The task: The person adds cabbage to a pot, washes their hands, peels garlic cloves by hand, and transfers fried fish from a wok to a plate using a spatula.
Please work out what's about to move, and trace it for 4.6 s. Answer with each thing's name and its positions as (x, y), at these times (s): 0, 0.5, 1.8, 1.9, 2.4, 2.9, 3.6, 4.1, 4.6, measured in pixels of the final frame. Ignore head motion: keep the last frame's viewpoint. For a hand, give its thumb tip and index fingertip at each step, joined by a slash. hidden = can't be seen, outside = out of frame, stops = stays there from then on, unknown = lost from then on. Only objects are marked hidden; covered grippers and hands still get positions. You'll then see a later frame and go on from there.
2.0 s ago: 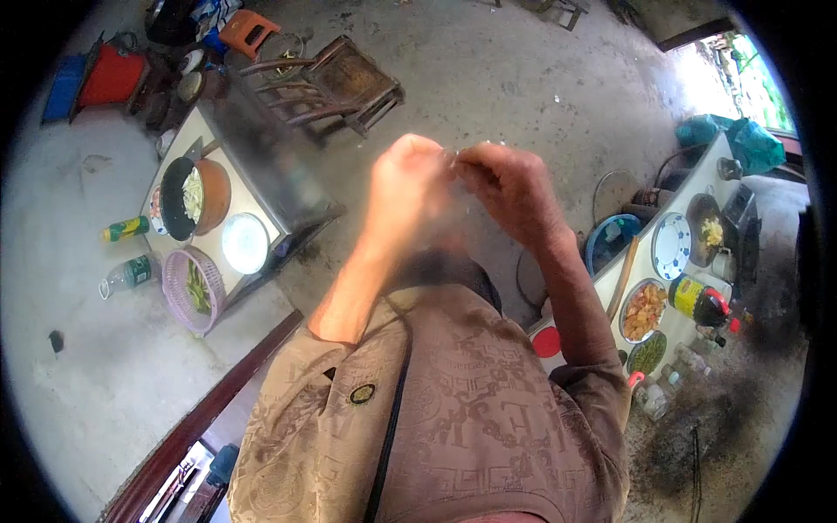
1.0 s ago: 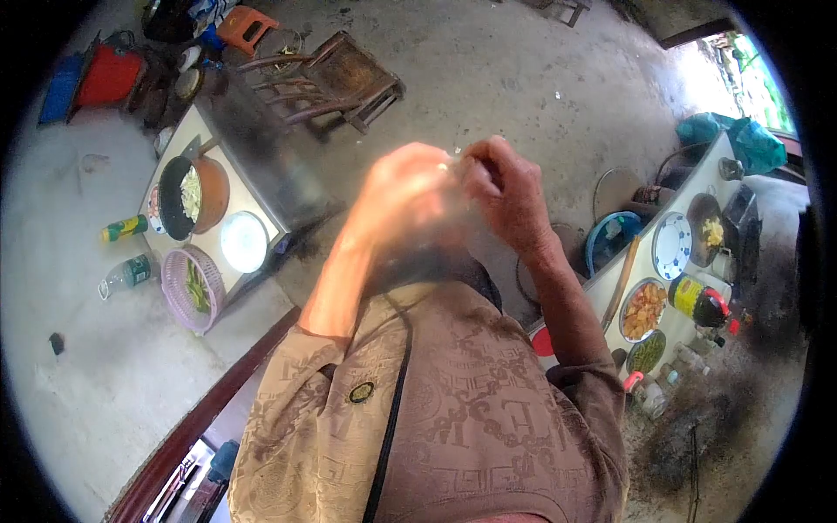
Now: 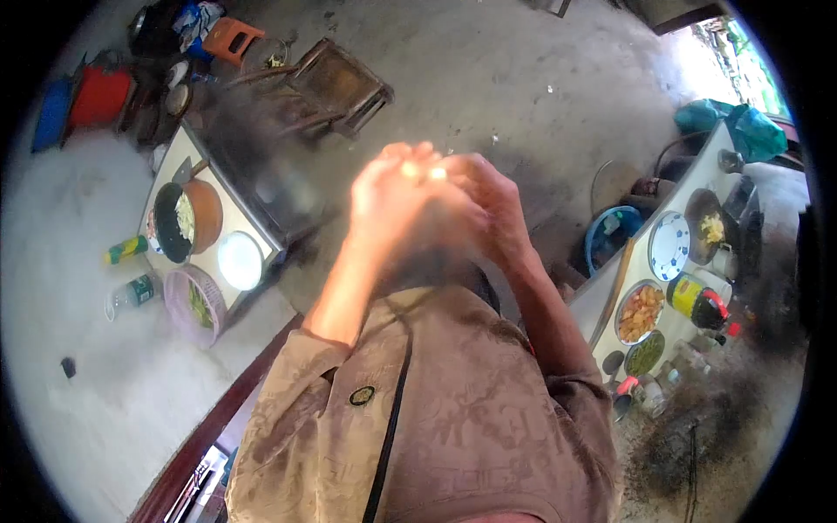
garlic clove: (437, 173) (375, 71) hidden hidden outside (696, 4) (720, 41) (733, 65) (723, 69)
left hand: (396, 158)/(407, 148) (369, 78)/(374, 78) (636, 16)/(637, 17) (632, 11)/(632, 11) outside (698, 6)/(697, 10) (725, 65)/(732, 71) (733, 63)/(731, 73) (719, 65)/(718, 72)
right hand: (441, 186)/(445, 175) (383, 81)/(378, 59) (637, 23)/(632, 23) (646, 18)/(641, 19) outside (708, 19)/(704, 16) (740, 75)/(735, 74) (736, 69)/(734, 66) (731, 73)/(728, 75)

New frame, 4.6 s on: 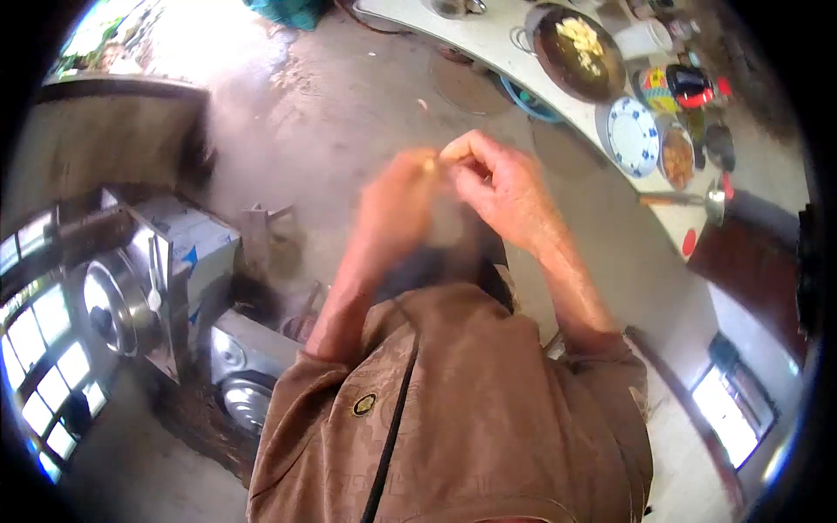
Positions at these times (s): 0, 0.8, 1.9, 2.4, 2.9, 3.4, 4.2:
left hand: (424, 171)/(430, 158) (569, 399)/(581, 401) (618, 407)/(618, 409) (606, 416)/(604, 419) (615, 353)/(614, 353) (608, 335)/(607, 337) (640, 407)/(636, 408)
right hand: (454, 166)/(460, 168) (576, 405)/(567, 404) (618, 412)/(615, 409) (603, 419)/(601, 416) (569, 362)/(566, 359) (562, 353)/(561, 351) (637, 411)/(636, 412)

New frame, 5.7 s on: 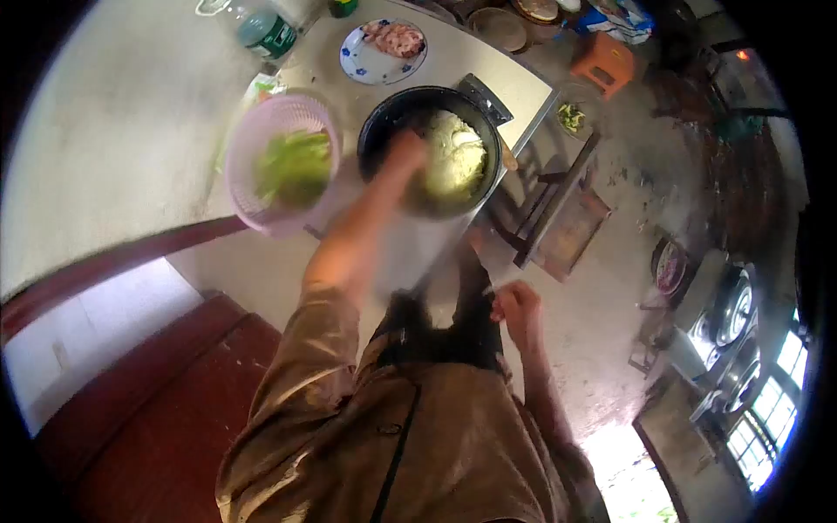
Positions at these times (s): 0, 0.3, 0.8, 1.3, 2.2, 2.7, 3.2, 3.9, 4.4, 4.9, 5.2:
left hand: (417, 140)/(416, 138) (410, 145)/(408, 144) (414, 145)/(411, 137) (556, 248)/(543, 241) outside outside/(548, 519) outside outside/(524, 522) outside outside outside
right hand: (502, 288)/(499, 297) (495, 348)/(487, 352) (511, 389)/(504, 387) (497, 441)/(501, 432) outside outside outside outside outside outside outside

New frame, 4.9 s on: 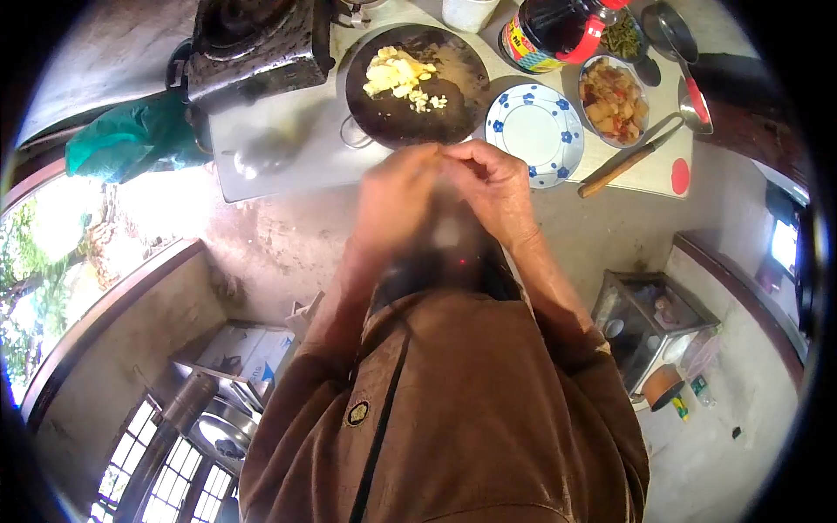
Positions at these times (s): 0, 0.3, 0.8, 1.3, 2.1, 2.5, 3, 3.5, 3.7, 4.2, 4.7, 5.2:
garlic clove: (439, 154) (442, 159) (442, 155) (442, 161) (428, 141) (459, 95) (468, 75) hidden hidden hidden hidden hidden
left hand: (434, 168)/(437, 150) (439, 168)/(439, 152) (436, 164)/(436, 149) (444, 164)/(450, 157) (417, 140)/(424, 135) (456, 92)/(464, 82) (460, 76)/(472, 67) (484, 134)/(484, 121) (533, 276)/(530, 277) (587, 313)/(585, 304) (588, 281)/(581, 273) (579, 359)/(576, 350)
right hand: (448, 163)/(449, 156) (456, 160)/(457, 164) (453, 157)/(452, 161) (453, 154)/(453, 157) (464, 182)/(459, 183) (489, 224)/(486, 224) (527, 241)/(523, 241) (509, 319)/(503, 315) (485, 342)/(479, 336) (553, 378)/(547, 367) (484, 338)/(479, 328) (441, 478)/(437, 474)

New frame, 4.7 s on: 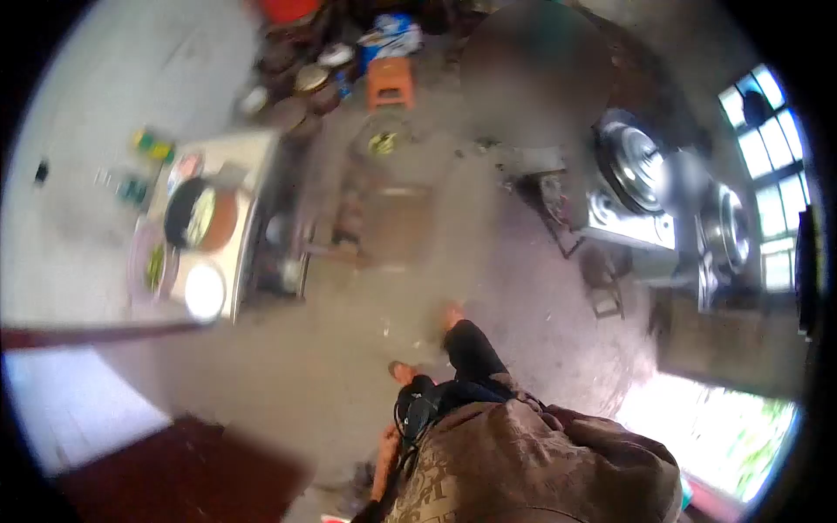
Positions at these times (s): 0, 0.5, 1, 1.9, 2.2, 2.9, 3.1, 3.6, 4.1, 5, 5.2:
blue-flowered white plate: outside outside outside outside outside outside outside outside outside (451, 475) (457, 467)
wooden-handled metal spatula: outside outside outside outside outside outside outside outside outside (357, 463) (387, 444)
domed metal wok lid: (637, 166) (637, 166) (633, 158) (732, 208) (727, 206) (726, 227) (735, 226) stops
left hand: (403, 418)/(406, 417) (416, 345)/(416, 349) (430, 273)/(422, 276) (553, 302)/(543, 307) (577, 280)/(567, 286) (629, 359)/(623, 365) (636, 365)/(631, 370) (622, 391)/(621, 388) (513, 428)/(504, 430) (473, 463)/(470, 461) (481, 459)/(475, 459)
right hand: (516, 388)/(514, 387) (618, 193)/(616, 193) (648, 151)/(652, 153) (751, 213)/(752, 213) (742, 205)/(744, 205) (747, 224)/(749, 223) (730, 220)/(730, 220) (653, 280)/(655, 279) (556, 327)/(550, 321) (401, 440)/(380, 438) (421, 425)/(397, 423)

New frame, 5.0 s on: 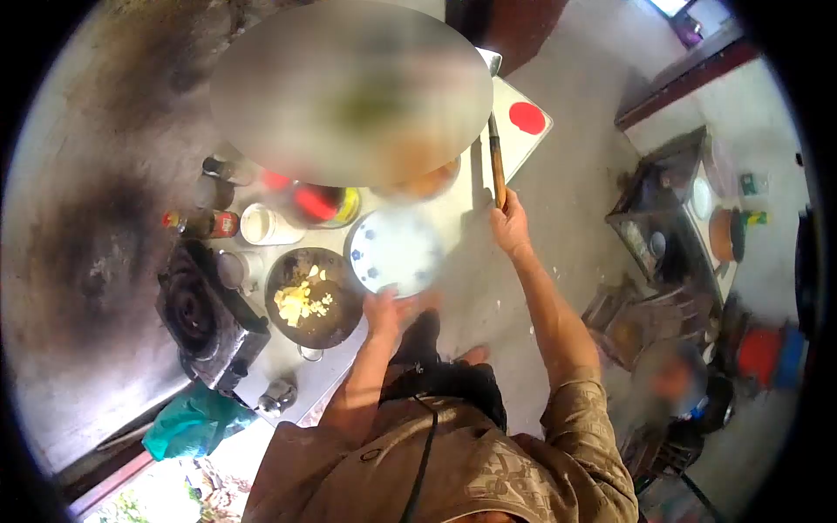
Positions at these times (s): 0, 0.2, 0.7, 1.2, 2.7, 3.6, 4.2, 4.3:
blue-flowered white plate: (395, 251) (432, 299) (550, 454) (584, 491) outside (654, 510) stops
wooden-handled metal spatula: (494, 141) (526, 196) (594, 380) outside outside outside outside outside
small fried fish: outside outside outside outside outside (564, 519) (558, 522) (555, 520)
left hand: (393, 286)/(387, 280) (385, 296)/(379, 285) (436, 350)/(441, 325) (531, 328)/(549, 307) (619, 427)/(620, 416) (656, 420)/(653, 414) stops
right hand: (493, 214)/(503, 188) (525, 256)/(539, 228) (539, 457)/(573, 443) outside outside outside outside outside

